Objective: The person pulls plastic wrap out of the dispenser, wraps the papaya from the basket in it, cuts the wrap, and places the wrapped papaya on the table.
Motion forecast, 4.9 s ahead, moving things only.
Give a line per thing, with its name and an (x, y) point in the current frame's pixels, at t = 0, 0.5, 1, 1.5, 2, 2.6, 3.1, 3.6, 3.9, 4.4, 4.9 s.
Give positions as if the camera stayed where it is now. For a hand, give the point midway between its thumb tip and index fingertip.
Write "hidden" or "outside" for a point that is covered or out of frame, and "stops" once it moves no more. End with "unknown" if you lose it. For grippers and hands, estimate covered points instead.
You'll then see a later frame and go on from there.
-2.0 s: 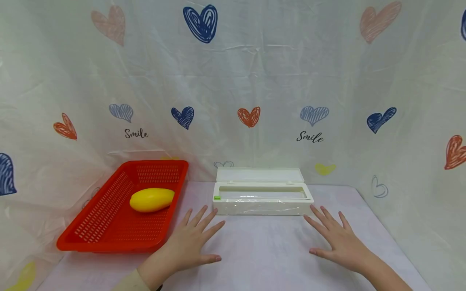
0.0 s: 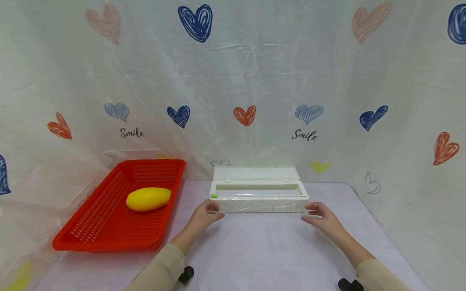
clear plastic wrap sheet: (259, 204) (260, 204) (260, 204) (260, 204) (260, 202) (260, 194) (260, 188) (260, 183) (260, 181) stops
left hand: (218, 213) (222, 213) (222, 213) (225, 211) (224, 208) (222, 195) (222, 186) (223, 180) (223, 177) (222, 172) (221, 168)
right hand: (304, 214) (297, 212) (296, 212) (296, 210) (298, 208) (298, 197) (298, 188) (299, 180) (300, 178) (301, 174) (302, 171)

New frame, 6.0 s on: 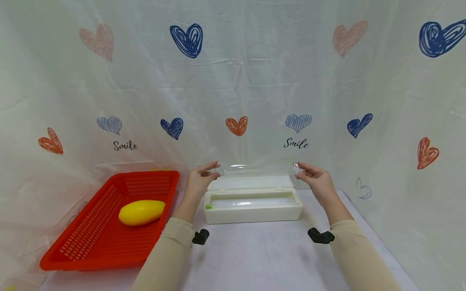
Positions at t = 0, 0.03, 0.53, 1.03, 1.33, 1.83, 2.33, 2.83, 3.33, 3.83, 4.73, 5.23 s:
clear plastic wrap sheet: (255, 183) (255, 183) (256, 180) (256, 178) (256, 178) (257, 175) (257, 173) (259, 179) (260, 189) (261, 203) (261, 231) (260, 243)
left hand: (214, 168) (214, 168) (214, 164) (214, 160) (213, 157) (213, 153) (212, 152) (209, 162) (208, 181) (209, 203) (211, 250) (209, 279)
right hand: (296, 169) (296, 169) (298, 165) (300, 163) (301, 161) (303, 157) (306, 158) (311, 168) (317, 186) (323, 206) (327, 250) (318, 273)

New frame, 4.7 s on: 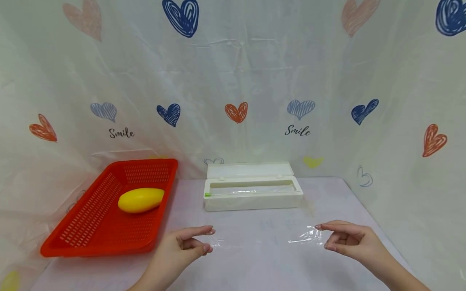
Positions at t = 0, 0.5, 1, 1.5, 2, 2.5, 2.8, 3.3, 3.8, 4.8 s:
clear plastic wrap sheet: (260, 221) (259, 232) (258, 239) (257, 242) (257, 243) (256, 241) (256, 241) (255, 241) (255, 240) (250, 249)
left hand: (209, 240) (207, 268) (210, 285) outside outside outside outside outside (204, 285) (192, 227)
right hand: (326, 241) (316, 262) (315, 275) (313, 283) (313, 287) (313, 287) (310, 285) (310, 282) (310, 271) (278, 242)

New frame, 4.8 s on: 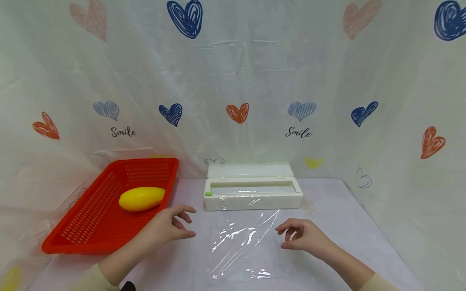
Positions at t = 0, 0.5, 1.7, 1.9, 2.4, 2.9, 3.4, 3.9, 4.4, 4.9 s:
yellow papaya: (141, 199) (141, 199) (141, 199) (142, 200) (142, 201) (139, 205) (136, 199) (143, 180) (181, 176) (218, 186)
left hand: (192, 226) (166, 194) (144, 195) (143, 197) (144, 200) (142, 203) (138, 198) (145, 178) (180, 174) (217, 186)
right hand: (278, 242) (256, 235) (226, 245) (225, 246) (225, 246) (220, 244) (215, 237) (216, 231) (225, 215) (242, 200)

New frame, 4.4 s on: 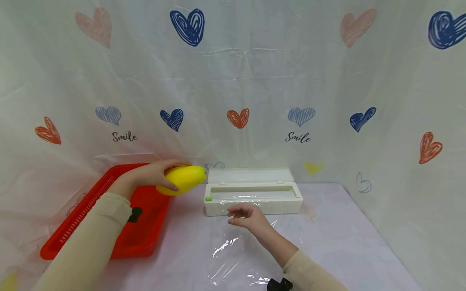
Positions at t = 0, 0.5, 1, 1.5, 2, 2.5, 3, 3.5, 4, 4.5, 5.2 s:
yellow papaya: (182, 180) (219, 190) (237, 204) (247, 217) (254, 218) (255, 228) (256, 237) stops
left hand: (181, 178) (217, 190) (234, 206) (247, 218) (247, 220) (246, 230) (247, 239) (247, 241) (243, 237) (233, 232) (222, 271)
right hand: (226, 219) (242, 204) (255, 203) (260, 214) (268, 216) (269, 226) (269, 235) (269, 236) (270, 235) (282, 233) (297, 267)

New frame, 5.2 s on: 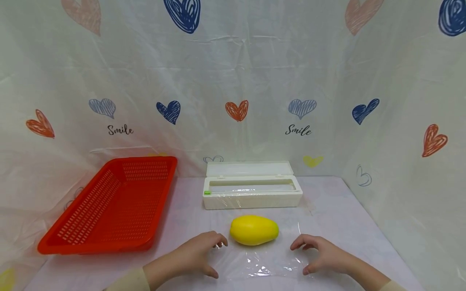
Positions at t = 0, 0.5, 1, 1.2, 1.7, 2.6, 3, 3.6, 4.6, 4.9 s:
clear plastic wrap sheet: (256, 248) (256, 248) (256, 248) (257, 247) (256, 247) (256, 236) (257, 230) (256, 225) (257, 221) (256, 219)
left hand: (220, 265) (215, 286) (210, 287) (209, 285) (207, 279) (207, 265) (206, 255) (207, 242) (210, 229) (209, 227)
right hand: (296, 262) (304, 279) (308, 281) (308, 279) (310, 277) (311, 256) (311, 246) (307, 233) (300, 223) (298, 221)

